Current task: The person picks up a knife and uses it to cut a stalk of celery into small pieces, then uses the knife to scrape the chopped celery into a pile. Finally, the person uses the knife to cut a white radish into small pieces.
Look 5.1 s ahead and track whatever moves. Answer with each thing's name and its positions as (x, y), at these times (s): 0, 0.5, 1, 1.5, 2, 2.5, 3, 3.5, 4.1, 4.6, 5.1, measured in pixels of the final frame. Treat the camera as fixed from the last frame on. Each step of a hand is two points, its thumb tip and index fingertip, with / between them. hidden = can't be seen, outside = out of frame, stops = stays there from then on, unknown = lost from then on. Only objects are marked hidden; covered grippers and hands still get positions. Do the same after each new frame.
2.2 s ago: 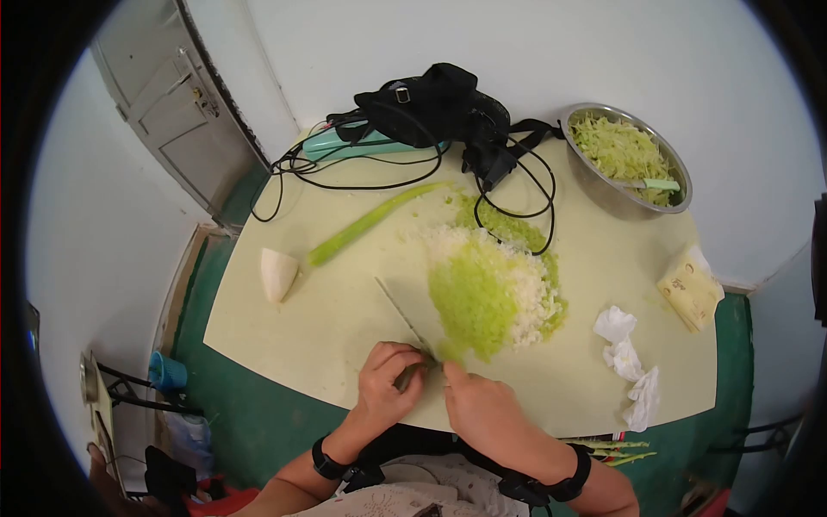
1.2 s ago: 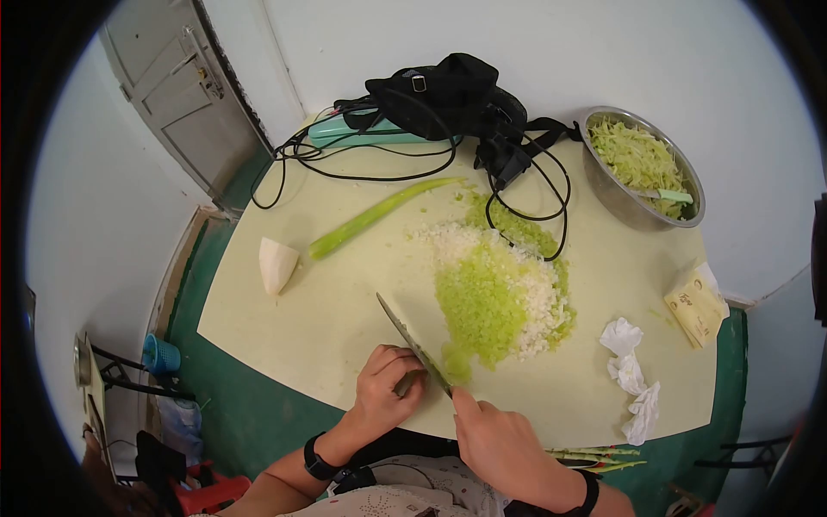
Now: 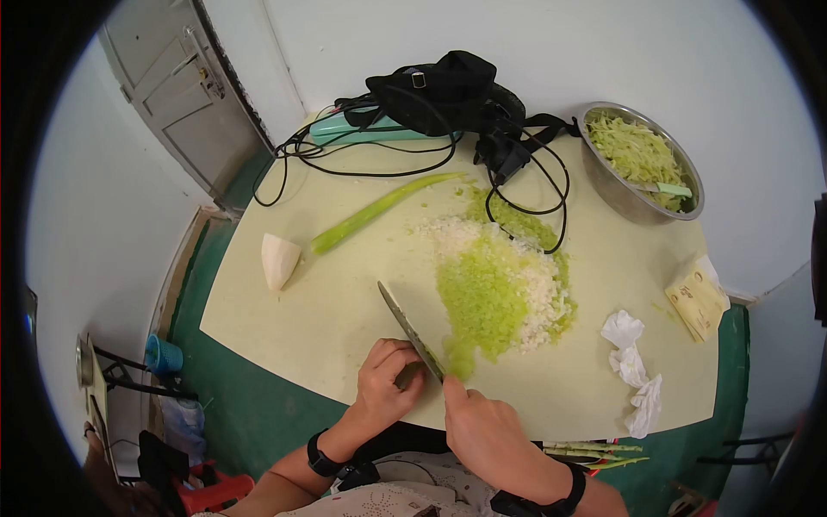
black kitchen knife: (416, 339) (420, 353) (421, 356) (425, 340) (421, 361) (422, 339) (419, 364) (413, 347) (462, 331) (472, 325) (476, 326)
short green stalk stub: (408, 374) (405, 376) (405, 375) (404, 375) (403, 376) (404, 374) hidden hidden (416, 356) (306, 283) (305, 286)
left hand: (418, 368)/(419, 357) (416, 370)/(414, 358) (415, 370)/(414, 360) (415, 368)/(415, 358) (413, 369)/(414, 358) (416, 368)/(414, 358) (412, 371)/(412, 359) (416, 370)/(414, 358) (417, 366)/(411, 343) (305, 293)/(304, 278) (305, 294)/(296, 273)
right hand: (454, 413)/(459, 399) (455, 429)/(462, 402) (457, 431)/(462, 406) (461, 413)/(465, 397) (467, 432)/(471, 405) (461, 411)/(464, 397) (466, 434)/(468, 406) (455, 419)/(460, 405) (482, 396)/(484, 387) (494, 390)/(492, 379) (495, 391)/(495, 378)

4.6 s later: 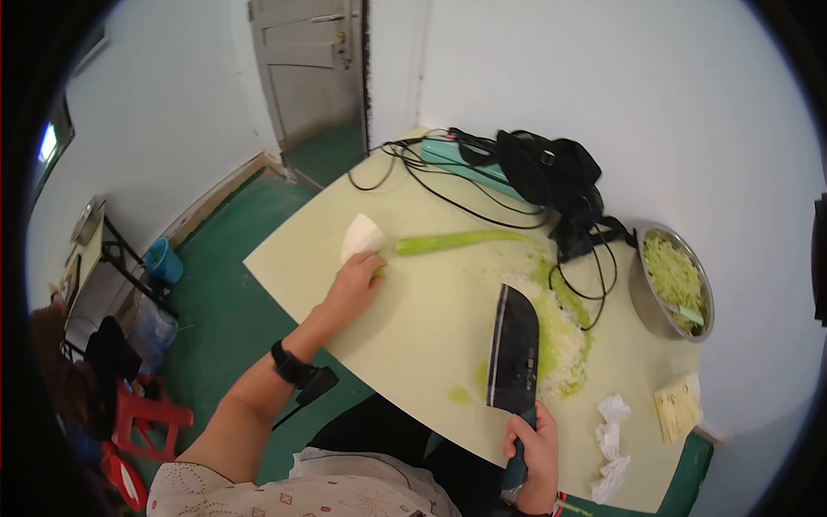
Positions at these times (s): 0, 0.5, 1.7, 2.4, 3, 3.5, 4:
black kitchen knife: (514, 362) (517, 363) (536, 360) stops
small stack of green slices: hidden hidden (481, 360) (486, 370) (483, 370) (457, 356) (403, 321)
left hand: (378, 280)/(384, 268) (382, 282)/(385, 261) (457, 308)/(497, 344) (480, 368)/(488, 359) (477, 375)/(487, 364) (451, 364)/(459, 353) (396, 320)/(406, 309)
right hand: (512, 418)/(512, 410) (513, 419)/(514, 409) (532, 412)/(530, 401) (532, 415)/(533, 406) stops

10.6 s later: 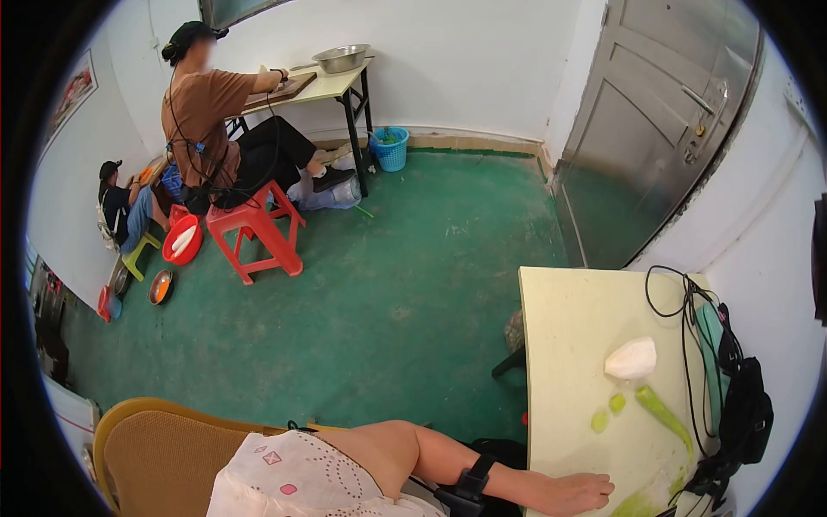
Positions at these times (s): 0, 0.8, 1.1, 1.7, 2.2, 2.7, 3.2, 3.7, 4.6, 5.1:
small stack of green slices: hidden hidden hidden (595, 485) (595, 485) (595, 485) (595, 485) (595, 485) (595, 488) (611, 452)

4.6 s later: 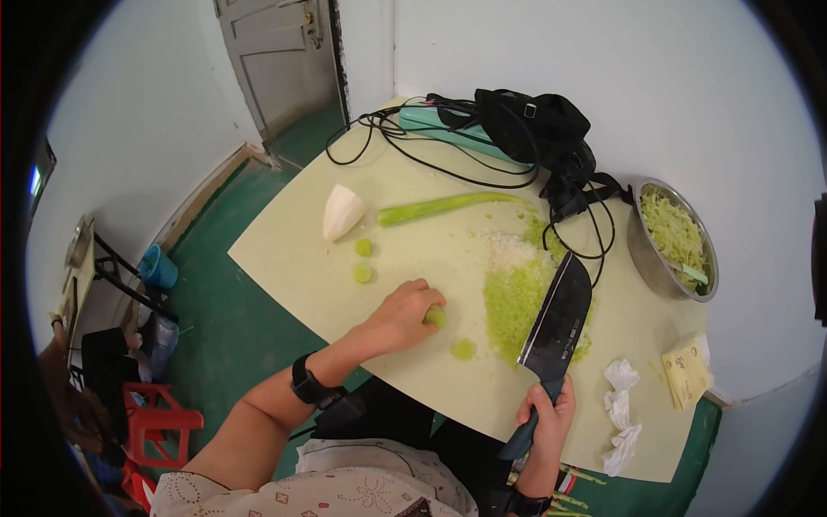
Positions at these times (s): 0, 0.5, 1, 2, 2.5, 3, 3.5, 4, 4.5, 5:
black kitchen knife: (557, 328) (555, 329) (556, 327) (555, 325) (553, 325) (552, 326) (552, 326) (551, 326) (520, 315) (460, 344)
small stack of green slices: (435, 315) (405, 282) (407, 273) stops
thin round green slices: (463, 349) (463, 349) (463, 349) (467, 351) (463, 353) (464, 352) (463, 352) (452, 341) stops
left hand: (428, 325)/(436, 308) (404, 292)/(409, 270) (404, 286)/(413, 256) (460, 363)/(472, 337) (460, 364)/(465, 343) (459, 357)/(468, 345) (456, 354)/(466, 344) (447, 345)/(452, 335) (440, 350)/(446, 341) (442, 352)/(449, 343)
right hand: (536, 384)/(542, 377) (535, 384)/(541, 376) (535, 383)/(541, 375) (534, 385)/(541, 375) (533, 385)/(540, 376) (533, 383)/(539, 377) (529, 386)/(537, 375) (529, 385)/(537, 374) (518, 391)/(526, 372) (485, 411)/(494, 388)

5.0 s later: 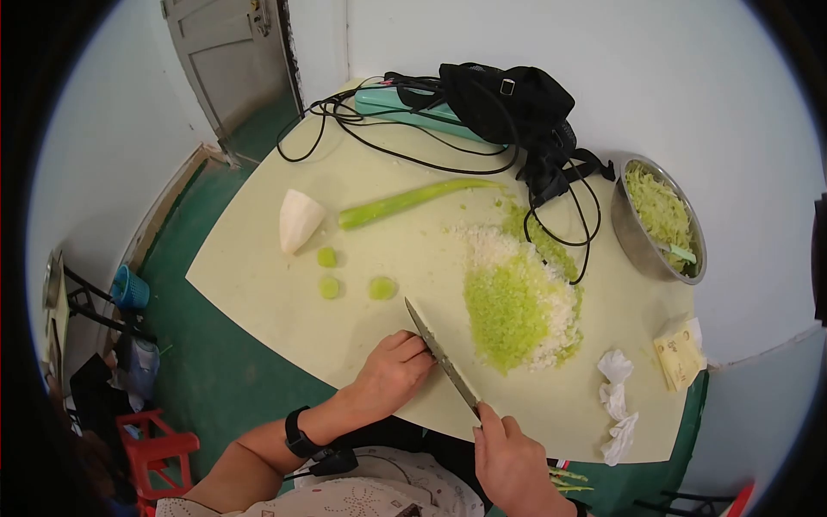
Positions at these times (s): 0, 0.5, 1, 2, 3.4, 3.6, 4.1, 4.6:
right hand: (481, 432)/(487, 407) (482, 438)/(482, 407) (479, 439)/(483, 411) (473, 435)/(479, 407) (474, 438)/(482, 419) (468, 438)/(477, 418) (469, 442)/(476, 423) (474, 426)/(483, 410)

